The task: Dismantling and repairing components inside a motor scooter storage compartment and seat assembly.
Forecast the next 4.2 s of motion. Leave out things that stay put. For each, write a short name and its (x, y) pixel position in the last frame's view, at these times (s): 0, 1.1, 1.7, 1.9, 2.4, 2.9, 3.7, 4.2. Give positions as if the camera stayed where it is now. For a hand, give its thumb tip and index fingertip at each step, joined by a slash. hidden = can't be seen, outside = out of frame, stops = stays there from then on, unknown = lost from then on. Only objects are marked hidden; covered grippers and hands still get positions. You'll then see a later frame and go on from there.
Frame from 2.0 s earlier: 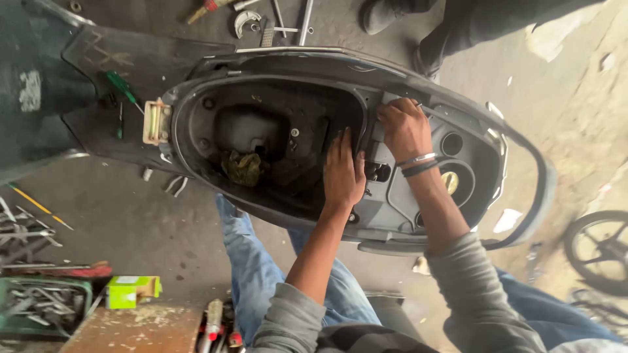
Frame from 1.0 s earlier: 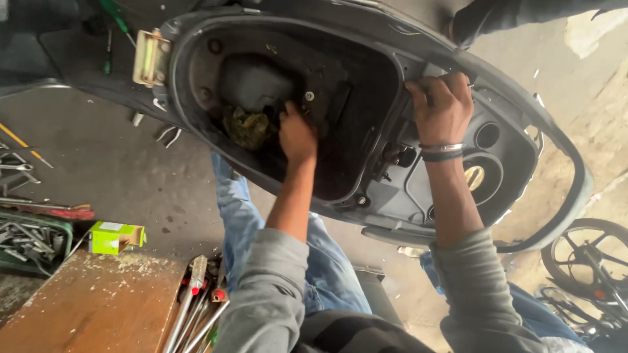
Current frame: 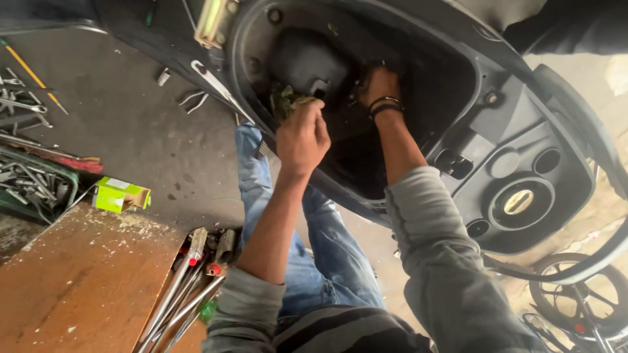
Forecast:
small silver bolt with washer: hidden hidden hidden (490, 288) (556, 275) (562, 283) (548, 256) hidden
left hand: (316, 110)/(319, 101) (344, 171)/(364, 164) (448, 252)/(453, 256) (480, 258)/(484, 262) (524, 237)/(537, 241) (541, 249)/(551, 240) (554, 253)/(574, 227) (507, 217)/(583, 154)
right hand: (362, 90)/(366, 82) (357, 194)/(370, 182) (453, 292)/(466, 291) (489, 303)/(507, 294) (566, 289)/(591, 289) (565, 293)/(586, 291) (536, 250)/(540, 249) (582, 239)/(593, 235)

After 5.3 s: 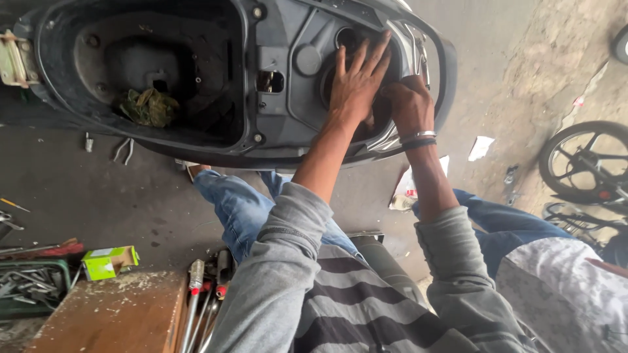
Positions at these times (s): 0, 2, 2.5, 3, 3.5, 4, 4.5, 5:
steel T-handle socket wrench: hidden (375, 158) (299, 139) (321, 174) (397, 208) (400, 98) (390, 87) (379, 77)
left hand: (365, 122)/(385, 50) (377, 106)/(384, 70) unknown
right hand: (395, 94)/(386, 87) (402, 185)/(404, 184) (292, 155)/(298, 158) (328, 176)/(321, 180) (400, 225)/(406, 210) (410, 102)/(422, 90) (393, 87)/(403, 79) (383, 85)/(398, 69)

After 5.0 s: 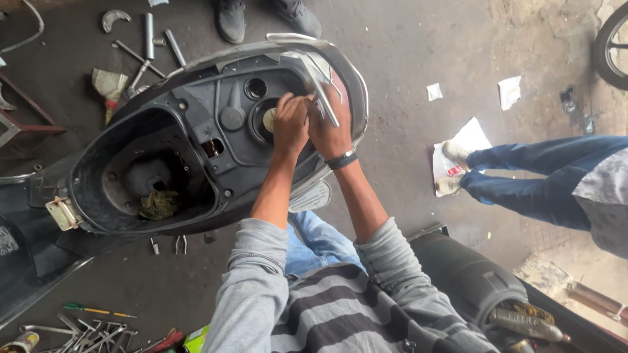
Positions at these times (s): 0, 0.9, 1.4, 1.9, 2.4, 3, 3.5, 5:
steel T-handle socket wrench: (319, 96) (321, 88) (321, 88) (312, 89) (324, 83) (334, 87) (334, 95) (308, 99)
left hand: (308, 108)/(310, 96) (321, 98)/(323, 75) (331, 102)/(327, 84) (325, 102)/(320, 88) (326, 102)/(324, 90) (323, 101)/(320, 99) (319, 107)/(319, 102) (317, 107)/(321, 105)
right hand: (314, 104)/(315, 85) (318, 96)/(320, 84) (318, 99)/(317, 83) (315, 98)/(317, 81) (317, 92)/(322, 86) (322, 94)/(318, 84) (318, 92)/(320, 88) (280, 85)/(309, 47)

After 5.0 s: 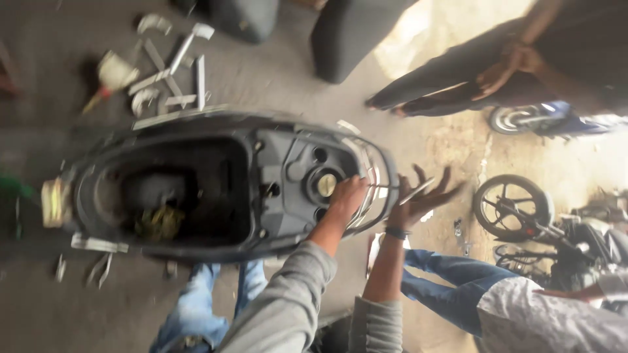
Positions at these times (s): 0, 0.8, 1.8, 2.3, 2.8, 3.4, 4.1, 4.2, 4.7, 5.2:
steel T-handle socket wrench: (391, 187) (370, 179) (354, 165) (355, 172) (361, 170) (399, 170) (391, 176) (383, 173) (390, 173) (363, 162)
left hand: (361, 187)/(362, 186) (351, 178)/(358, 173) (341, 175)/(339, 172) (347, 180)/(346, 172) (350, 179)/(349, 175) (402, 160)/(414, 153) (389, 147)/(397, 161) (385, 146)/(388, 165) (401, 150)/(396, 165) (346, 171)/(354, 162)
right hand: (405, 179)/(441, 168) (392, 163)/(393, 142) (369, 181)/(378, 177) (377, 159)/(379, 165) (379, 166)/(380, 166) (394, 165)/(393, 170) (385, 184)/(388, 178) (384, 182)/(388, 177) (390, 174)/(399, 171) (368, 170)/(372, 170)

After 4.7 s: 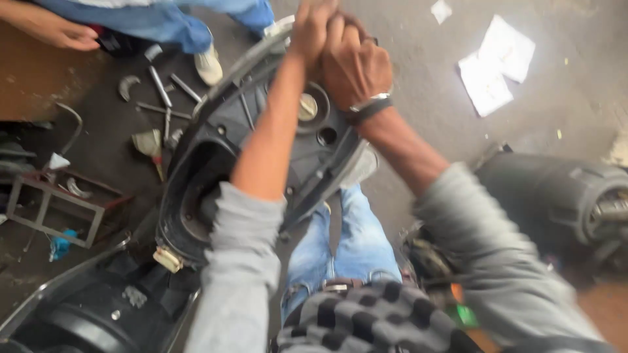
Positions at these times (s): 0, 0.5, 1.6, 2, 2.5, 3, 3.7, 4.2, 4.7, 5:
steel T-handle socket wrench: (339, 39) (271, 78) (203, 111) (203, 130) (202, 117) (204, 107) (232, 121) (218, 102) (214, 110) (225, 116)
left hand: outside/(346, 16) (289, 89)/(296, 67) (229, 120)/(222, 115) (226, 127)/(220, 121) (223, 129)/(211, 121) (201, 109)/(202, 105) (218, 85)/(218, 96) (252, 99)/(241, 113) (215, 127)/(196, 131) (199, 130)/(221, 120)
right hand: (333, 44)/(340, 30) (285, 80)/(288, 76) (196, 110)/(211, 106) (174, 140)/(164, 130) (202, 129)/(194, 121) (217, 133)/(214, 130) (232, 119)/(217, 113) (238, 126)/(230, 115) (226, 113)/(216, 116) (240, 118)/(227, 103)

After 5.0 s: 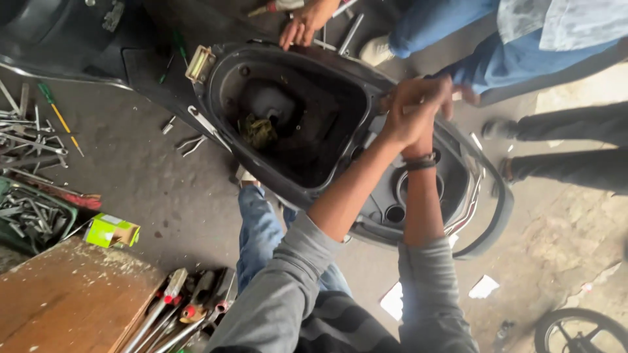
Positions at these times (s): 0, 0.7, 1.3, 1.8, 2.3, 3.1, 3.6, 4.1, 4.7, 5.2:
steel T-handle socket wrench: (427, 98) (413, 100) hidden hidden hidden (432, 79) (426, 80) (419, 82) (425, 84) (429, 71)
left hand: (459, 91)/(455, 108) (417, 84)/(424, 87) (435, 87)/(430, 87) (431, 79)/(426, 83) (425, 80)/(424, 70) (430, 75)/(423, 85) (427, 81)/(419, 99) (397, 86)/(392, 83) (310, 131)/(302, 127) (218, 99)/(181, 59)
right hand: (400, 105)/(413, 88) (397, 106)/(393, 91) (370, 114)/(372, 102) (427, 71)/(443, 58) (422, 87)/(436, 55) (417, 85)/(441, 58) (467, 56)/(509, 26) (441, 67)/(460, 48) (442, 52)/(423, 40) (474, 45)/(500, 28)

